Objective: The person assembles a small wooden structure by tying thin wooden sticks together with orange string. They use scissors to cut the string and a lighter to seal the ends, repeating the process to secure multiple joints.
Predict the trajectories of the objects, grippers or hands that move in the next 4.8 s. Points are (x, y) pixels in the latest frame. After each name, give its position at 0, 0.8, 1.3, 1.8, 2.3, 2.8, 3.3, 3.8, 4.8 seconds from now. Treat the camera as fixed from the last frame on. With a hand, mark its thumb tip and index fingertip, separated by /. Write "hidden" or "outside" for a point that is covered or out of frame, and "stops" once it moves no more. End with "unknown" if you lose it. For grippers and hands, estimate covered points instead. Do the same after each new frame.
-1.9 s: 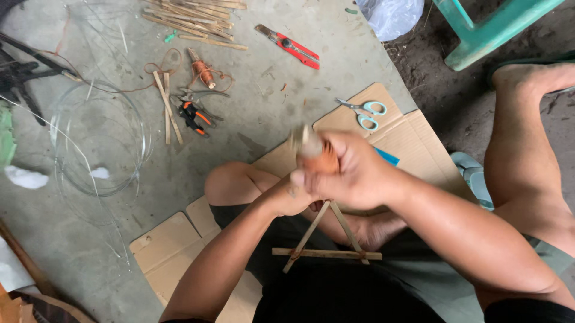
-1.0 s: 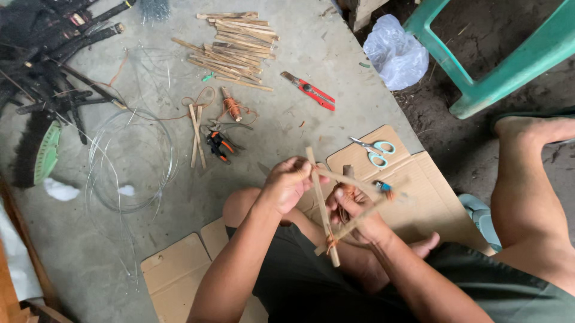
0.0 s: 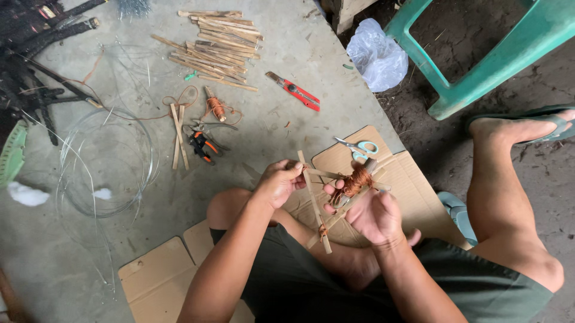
triangular wooden stick frame: (337, 197) (335, 193) (334, 195) (330, 193) (327, 191) (324, 239) (330, 260) (330, 235) (332, 250)
spool of orange string: (357, 182) (363, 184) (402, 184) (380, 204) (371, 213) (383, 213) (364, 180) (351, 199) (372, 135)
left hand: (300, 164)/(302, 166) (307, 156)/(309, 159) (310, 155)/(311, 158) (316, 157)/(313, 159) (328, 164)/(322, 163) (338, 208)/(333, 204) (346, 220)/(342, 220) (338, 210)/(335, 205) (330, 206)/(331, 207)
right hand: (375, 190)/(353, 167) (388, 172)/(381, 162) (384, 186)/(380, 171) (374, 211)/(361, 194) (350, 210)/(350, 206) (382, 215)/(370, 201) (353, 185)/(355, 181) (339, 214)/(339, 213) (369, 156)/(367, 122)

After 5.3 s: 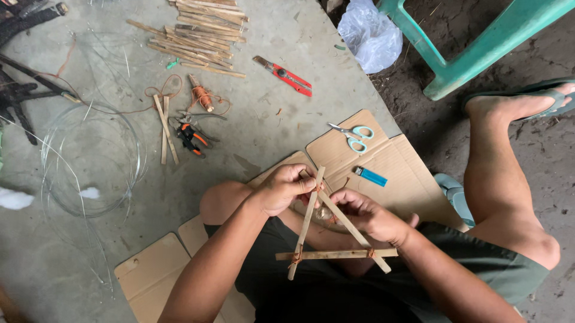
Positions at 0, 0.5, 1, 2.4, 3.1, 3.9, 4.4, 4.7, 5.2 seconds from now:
triangular wooden stick frame: (330, 233) (333, 235) (331, 228) (340, 258) (337, 246) (305, 238) (320, 253) (324, 254) (326, 252)
spool of orange string: (331, 214) (327, 218) (326, 216) (343, 138) (404, 124) (356, 181) (348, 176) stops
left hand: (315, 182)/(317, 183) (321, 183)/(322, 186) (322, 174)/(323, 176) (351, 218)/(347, 218) (331, 208)/(329, 210) (309, 194)/(307, 197) (327, 213)/(323, 215) (326, 216)/(326, 218) (323, 211)/(321, 211)
right hand: (337, 220)/(326, 205) (332, 231)/(328, 176) (336, 227)/(325, 206) (363, 114)/(339, 118) (428, 97)/(403, 101) (348, 182)/(356, 170) (329, 210)/(324, 208) (335, 211)/(334, 213) (341, 207)/(340, 209)

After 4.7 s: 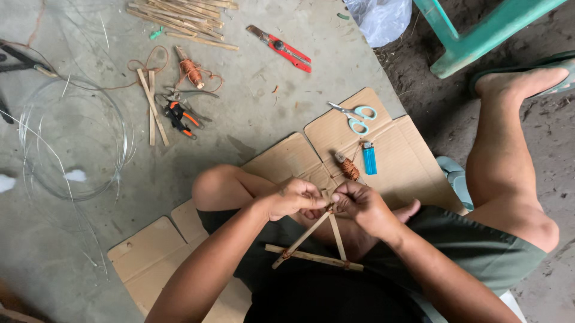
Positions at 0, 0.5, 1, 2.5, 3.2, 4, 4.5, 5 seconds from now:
triangular wooden stick frame: (321, 242) (322, 240) (310, 227) (309, 231) (315, 233) (311, 233) (316, 241) (331, 169)
left hand: (325, 203)/(324, 205) (321, 198)/(320, 198) (328, 190)/(325, 188) (331, 199)/(329, 195) (340, 211)/(340, 208) (321, 194)/(319, 187) (318, 193)/(313, 187) (319, 149)/(315, 149)
right hand: (334, 199)/(333, 201) (340, 194)/(339, 196) (346, 188)/(345, 182) (359, 202)/(354, 194) (348, 191)/(344, 190) (348, 199)/(350, 195) (345, 242)/(333, 229) (353, 172)/(348, 171)

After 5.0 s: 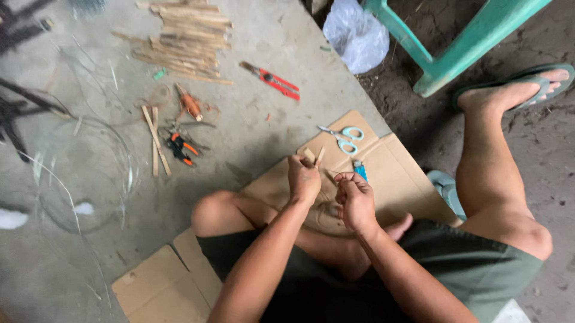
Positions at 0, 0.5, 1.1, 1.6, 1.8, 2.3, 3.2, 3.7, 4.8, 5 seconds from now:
triangular wooden stick frame: (322, 179) (319, 175) (315, 173) (314, 180) (315, 187) (340, 239) (326, 240) (325, 237) (319, 178) (317, 176)
left hand: (309, 162)/(306, 162) (305, 158)/(306, 158) (303, 156)/(301, 156) (299, 154)/(297, 154) (299, 165)/(297, 165) (304, 229)/(304, 227) (309, 217)/(310, 208) (315, 221)/(317, 219) (314, 175)/(310, 175) (310, 173)/(306, 170)
right hand: (342, 180)/(337, 179) (334, 154)/(336, 161) (317, 160)/(316, 159) (317, 169)/(323, 168) (321, 179)/(319, 185) (335, 236)/(346, 246) (333, 217)/(331, 223) (334, 214)/(334, 220) (325, 174)/(324, 185) (323, 175)/(321, 182)

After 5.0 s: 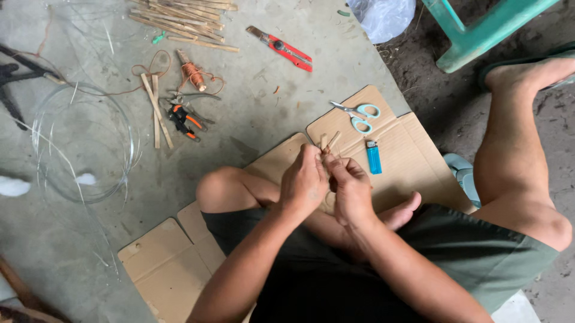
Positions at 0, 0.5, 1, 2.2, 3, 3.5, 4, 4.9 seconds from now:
triangular wooden stick frame: (328, 160) (296, 188) (309, 208) (307, 241) (292, 201) (307, 231) (296, 196) (296, 203)
left hand: (321, 157)/(317, 153) (320, 174)/(318, 169) (343, 202)/(346, 198) (329, 232)/(335, 224) (312, 185)/(316, 179) (332, 226)/(334, 224) (311, 173)/(316, 167) (308, 179)/(314, 174)
right hand: (334, 160)/(332, 167) (356, 182)/(354, 182) (363, 174)/(363, 176) (351, 217)/(342, 211) (345, 207)/(342, 205) (343, 197)/(342, 197) (343, 194)/(340, 195) (341, 194)/(337, 193)

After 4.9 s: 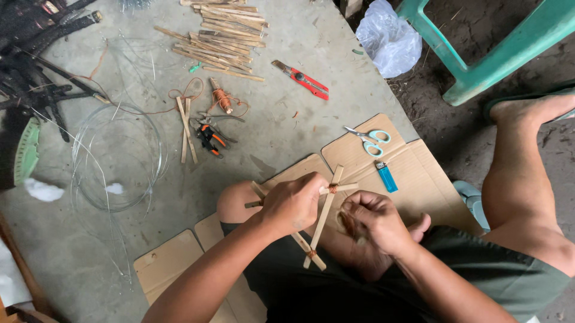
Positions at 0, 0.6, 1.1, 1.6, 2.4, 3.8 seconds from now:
triangular wooden stick frame: (305, 215) (312, 228) (328, 188) (334, 167) (311, 185) (321, 157)
left hand: (318, 192)/(323, 187) (328, 241)/(333, 237) (328, 167)/(330, 162) (325, 159)/(326, 159) (317, 157)/(317, 158) (310, 152)/(312, 158)
right hand: (347, 209)/(344, 209) (347, 215)/(343, 212) (346, 174)/(345, 177) (337, 159)/(339, 157) (324, 165)/(324, 162) (311, 156)/(308, 153)

